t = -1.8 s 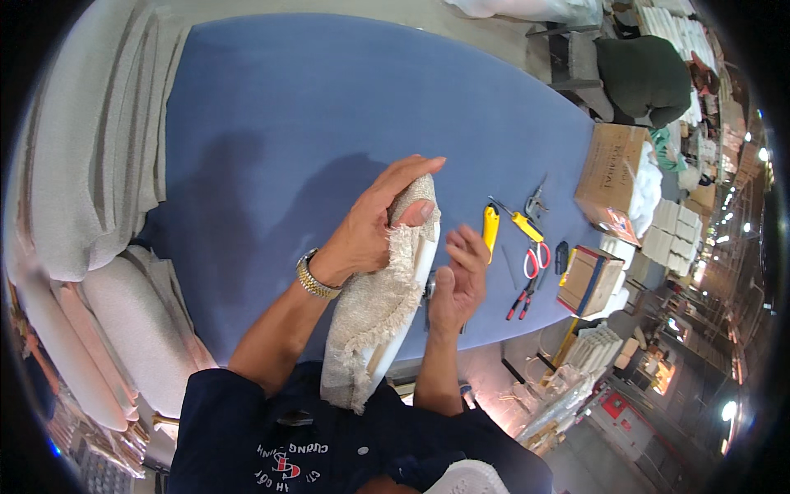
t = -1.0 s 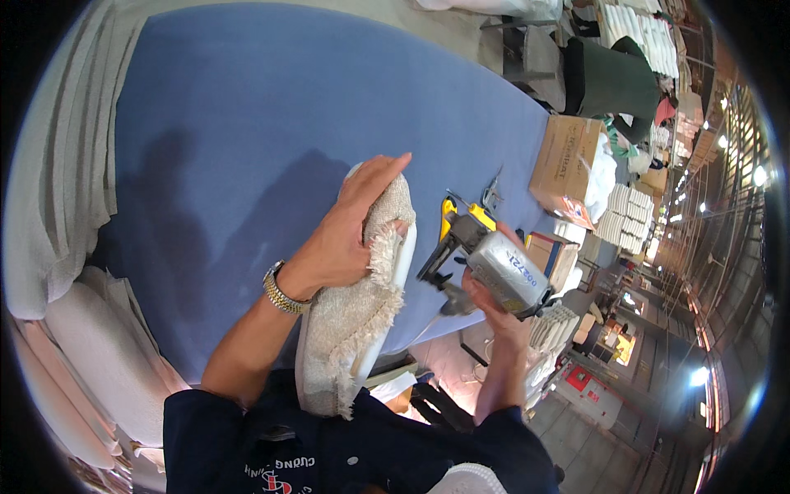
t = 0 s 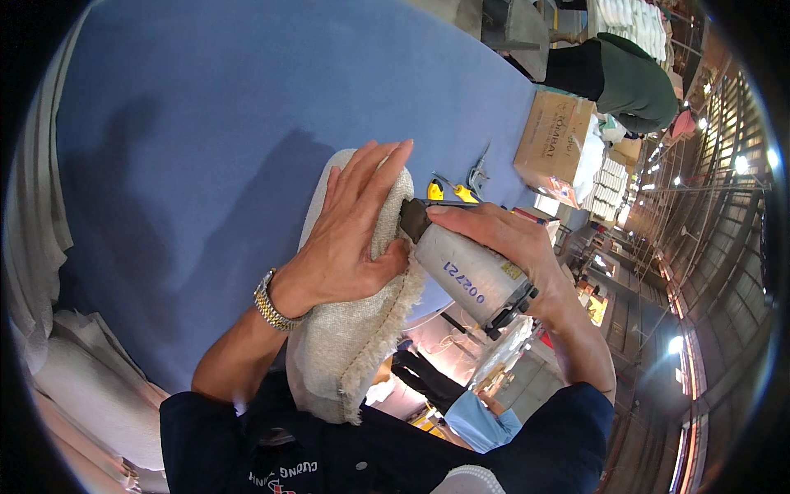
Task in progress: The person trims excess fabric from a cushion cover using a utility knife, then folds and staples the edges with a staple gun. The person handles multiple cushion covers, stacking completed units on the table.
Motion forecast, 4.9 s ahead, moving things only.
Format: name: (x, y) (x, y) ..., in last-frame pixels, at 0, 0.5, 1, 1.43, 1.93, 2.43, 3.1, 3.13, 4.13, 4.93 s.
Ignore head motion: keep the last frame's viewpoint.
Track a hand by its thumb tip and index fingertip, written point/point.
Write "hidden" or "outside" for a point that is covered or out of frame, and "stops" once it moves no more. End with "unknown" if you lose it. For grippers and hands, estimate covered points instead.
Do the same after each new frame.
cushion with frayed beige fabric cover: (352, 300) (345, 291) (351, 295) (340, 299) (315, 301) (491, 437) (469, 409) (476, 408) (223, 378) outside
silver pneumatic staple gun: (467, 263) (450, 265) (457, 258) (443, 242) (410, 290) (407, 353) stops
left hand: (394, 245)/(409, 148) (420, 152)/(388, 187) (425, 148)/(388, 183) (414, 135)/(383, 171) (390, 136)/(351, 135) (528, 458)/(586, 442) (479, 437)/(495, 439) (482, 439)/(503, 443) (233, 456)/(204, 448) outside
right hand: (461, 285)/(435, 210) (446, 295)/(422, 209) (451, 279)/(420, 196) (439, 282)/(417, 187) (396, 303)/(413, 270) (515, 322)/(537, 295) (595, 348)/(545, 330) (598, 343)/(553, 326) (264, 200)/(239, 223) outside

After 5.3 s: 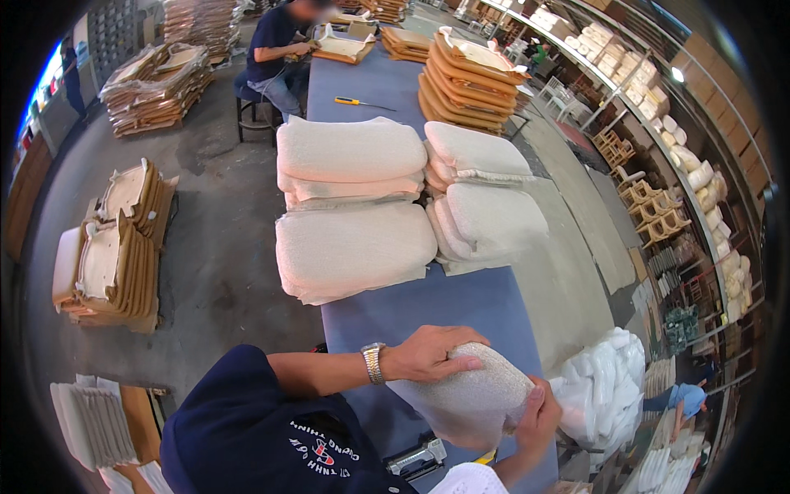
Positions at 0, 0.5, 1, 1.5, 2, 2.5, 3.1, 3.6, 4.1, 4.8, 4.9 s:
cushion with frayed beige fabric cover: (469, 393) (493, 440) (457, 410) (434, 399) (433, 347) (421, 333) stops
left hand: (481, 371)/(488, 349) (538, 440)/(533, 428) (492, 378)/(486, 375) (465, 378)/(476, 371) (413, 288)/(432, 272) (330, 246)/(338, 229) (333, 249)/(342, 230) (332, 251)/(342, 232) (341, 257)/(347, 240) (307, 252)/(315, 244) (286, 278)/(292, 273)
right hand: (540, 390)/(535, 383) (491, 469)/(501, 461) (405, 449)/(427, 451) (502, 370)/(500, 359) (481, 296)/(476, 294) (548, 463)/outside (322, 374)/(322, 378) (308, 381)/(305, 392) (320, 393)/(319, 402) (325, 390)/(325, 395) (309, 400)/(309, 404)

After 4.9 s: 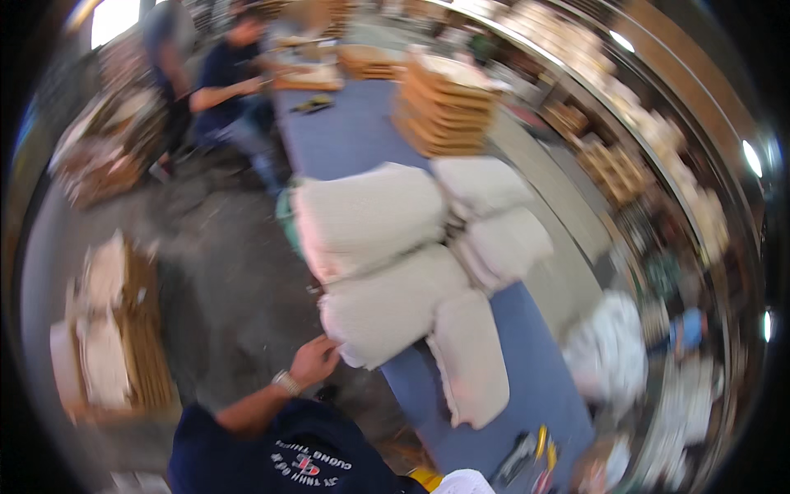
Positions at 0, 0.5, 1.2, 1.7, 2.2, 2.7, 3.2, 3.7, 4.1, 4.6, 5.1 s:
left hand: (336, 353)/(338, 345) (312, 443)/(318, 445) (315, 444)/(322, 442) (330, 426)/(334, 429) (381, 382)/(380, 385) (385, 365)/(378, 379) (388, 372)/(381, 383) (393, 386)/(383, 396) (323, 437)/(316, 444) (330, 433)/(324, 440) (330, 436)/(323, 442)
right hand: (377, 442)/(376, 444) (318, 489)/(313, 490) (315, 489)/(309, 492) (332, 471)/(328, 478) (453, 460)/(448, 467) (486, 395)/(485, 403) (492, 408)/(487, 412) (493, 396)/(487, 403) stops

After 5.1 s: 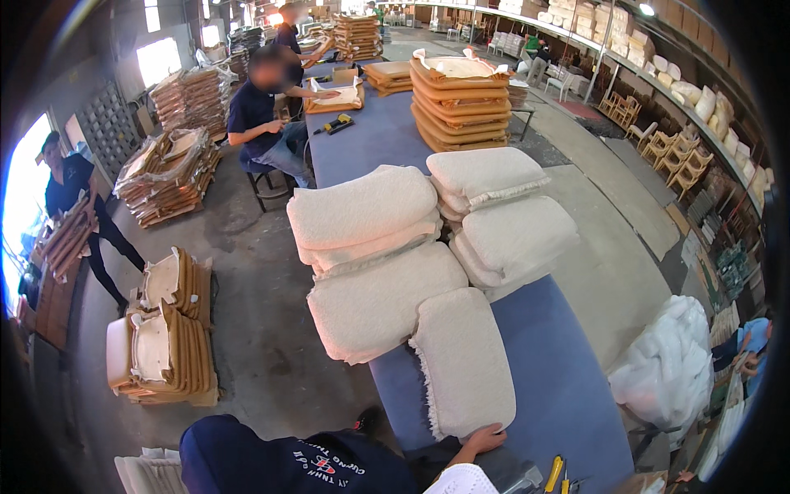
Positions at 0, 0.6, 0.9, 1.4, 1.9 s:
left hand: (324, 428)/(317, 432) (323, 430)/(318, 433) (322, 430)/(317, 433) (318, 434)/(313, 436) (384, 400)/(381, 395)

